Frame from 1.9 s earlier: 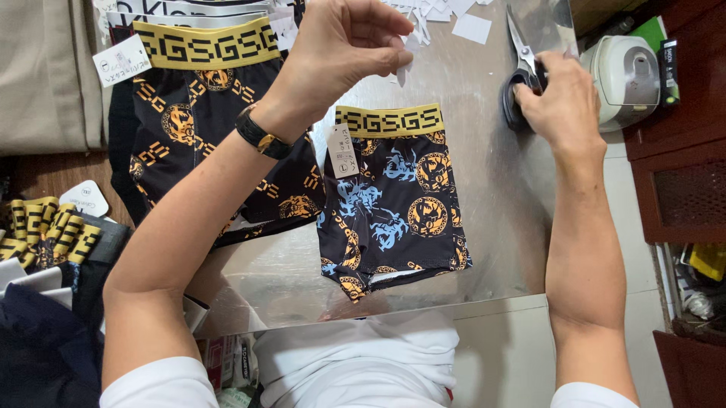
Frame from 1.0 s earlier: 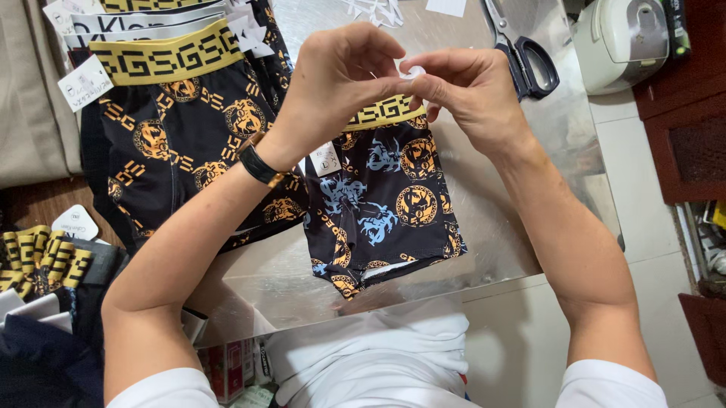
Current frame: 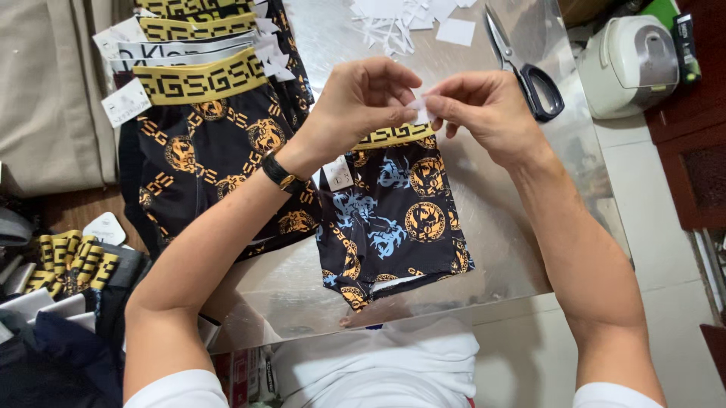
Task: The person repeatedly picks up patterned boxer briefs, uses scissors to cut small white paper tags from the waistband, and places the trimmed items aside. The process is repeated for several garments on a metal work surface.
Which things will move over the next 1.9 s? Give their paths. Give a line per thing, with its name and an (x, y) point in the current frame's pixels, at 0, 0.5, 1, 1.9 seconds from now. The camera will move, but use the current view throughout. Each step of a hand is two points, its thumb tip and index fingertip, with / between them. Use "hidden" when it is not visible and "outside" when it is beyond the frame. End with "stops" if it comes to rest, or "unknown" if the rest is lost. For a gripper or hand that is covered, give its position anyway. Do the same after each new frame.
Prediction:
small notched white paper tag: (419, 108) (451, 116) (439, 130) (425, 128)
left hand: (411, 113)/(417, 87) (406, 153)/(406, 123) (398, 154)/(411, 115) (403, 147)/(401, 120)
right hand: (433, 101)/(427, 98) (463, 109)/(464, 106) (445, 119)/(445, 118) (424, 133)/(427, 114)

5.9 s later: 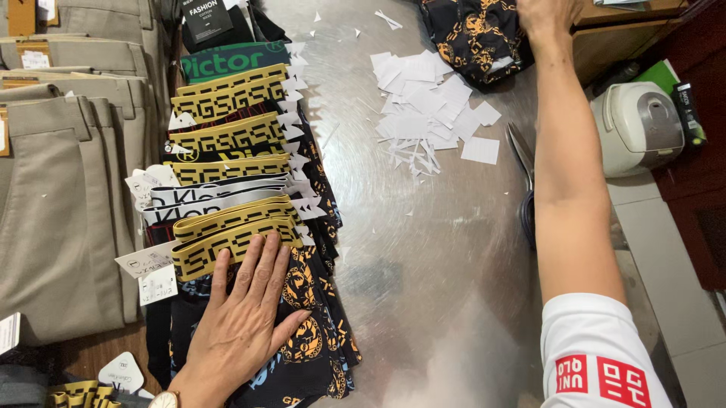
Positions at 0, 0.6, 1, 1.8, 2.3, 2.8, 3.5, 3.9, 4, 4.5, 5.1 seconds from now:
black boxer briefs with gold chain pattern: hidden hidden (682, 202) outside (498, 287) (484, 309) (492, 347) outside outside (441, 344) (438, 315)
crumpled black boxer briefs with blue and gold print: hidden hidden (591, 212) hidden hidden (103, 271) stops
left hand: (312, 317)/(281, 245) (310, 303)/(283, 237) (309, 288)/(281, 230) unknown

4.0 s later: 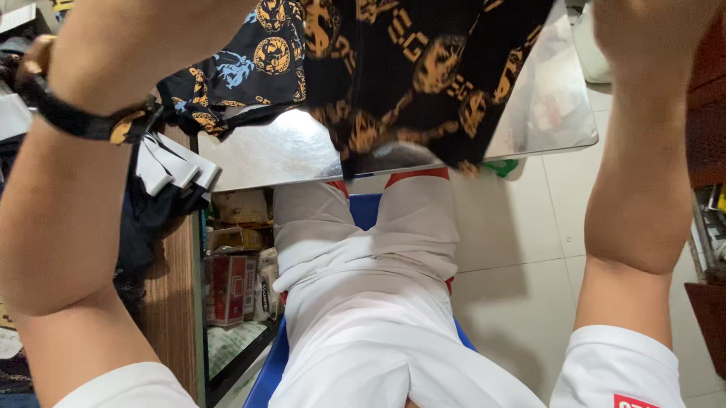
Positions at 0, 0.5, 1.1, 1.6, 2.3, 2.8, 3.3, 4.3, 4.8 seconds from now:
black boxer briefs with gold chain pattern: (422, 51) (393, 81) (386, 41) stops
small folded white paper slip: hidden hidden hidden hidden outside (375, 3) outside (378, 13) (373, 24)

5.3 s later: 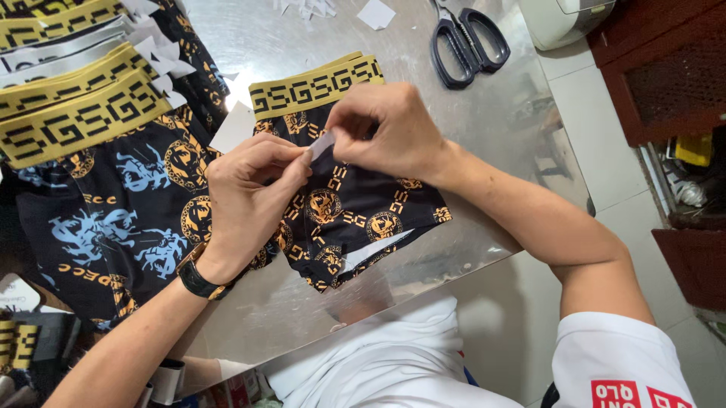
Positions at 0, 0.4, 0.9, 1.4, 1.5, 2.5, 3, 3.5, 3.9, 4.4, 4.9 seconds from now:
dark-handled scissors: (456, 25) (456, 25) (456, 25) (440, 6) (445, 4) (316, 75) (311, 101) stops
small folded white paper slip: (321, 146) (314, 151) (302, 120) (277, 92) (266, 85) (217, 30) (221, 27) (231, 35) (231, 33) (234, 39) (245, 47)
left hand: (306, 156)/(307, 154) (303, 156)/(304, 144) (299, 132)/(316, 129) (271, 103)/(277, 98) (266, 95)/(269, 88) (194, 37)/(207, 22) (202, 43)/(219, 27) (214, 51)/(230, 36) (214, 50)/(230, 32) (214, 51)/(230, 37) (231, 60)/(247, 49)
right hand: (334, 129)/(333, 122) (323, 147)/(319, 145) (324, 124)/(323, 112) (428, 19)/(442, 3) (447, 27)/(462, 5) (345, 150)/(308, 89) (310, 159)/(301, 109) (304, 161)/(308, 114) stops

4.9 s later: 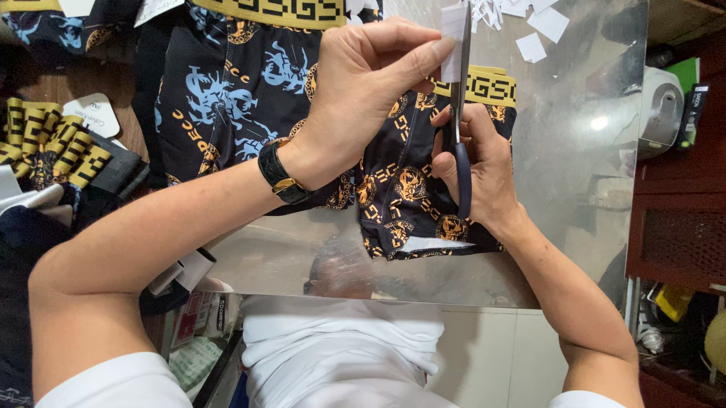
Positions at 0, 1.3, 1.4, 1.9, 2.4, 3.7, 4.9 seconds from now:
dark-handled scissors: (458, 109) (473, 107) (464, 111) (458, 113) (460, 110) (490, 111) (473, 30)
small folded white paper slip: (454, 43) (449, 41) (453, 47) (453, 48) (450, 49) (427, 59) hidden
left hand: (439, 47)/(450, 44) (433, 34)/(445, 30) (434, 41)/(447, 36) (438, 43)/(449, 36) (439, 42)/(449, 39) (431, 36)/(440, 34) (426, 185)/(426, 179)
right hand: (433, 157)/(442, 123) (462, 158)/(439, 125) (447, 161)/(434, 127) (430, 161)/(435, 127) (434, 160)/(437, 130) (475, 143)/(476, 125) (450, 39)/(471, 20)

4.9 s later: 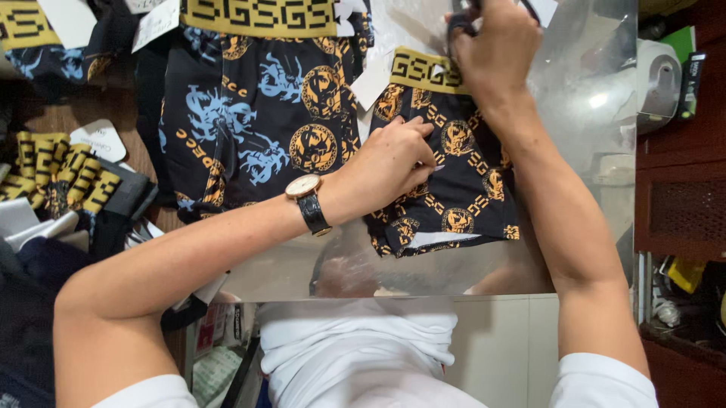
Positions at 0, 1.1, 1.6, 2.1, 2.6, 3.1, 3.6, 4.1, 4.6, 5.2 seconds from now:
dark-handled scissors: (463, 17) (497, 19) (504, 75) (502, 81) (484, 86) (454, 98) (454, 95) (458, 95) (462, 98) (506, 82)
small folded white paper slip: hidden (451, 173) (454, 109) (444, 97) (420, 64) (416, 28) (415, 28) (414, 25) (411, 20) (448, 113)
left hand: (428, 176)/(427, 169) (441, 175)/(447, 167) (444, 132)/(458, 116) (436, 102)/(434, 77) (417, 69)/(418, 69) (410, 32)/(414, 35) (410, 33)/(415, 34) (410, 28)/(410, 37) (404, 25)/(407, 34) (429, 109)/(450, 99)
right hand: (440, 28)/(460, 7) (464, 21)/(507, 12) (461, 99)/(477, 74) (457, 99)/(482, 73) (456, 107)/(452, 79) (450, 137)/(422, 114) (445, 134)/(429, 120) (447, 132)/(439, 124) (444, 134)/(449, 121) (457, 102)/(475, 72)

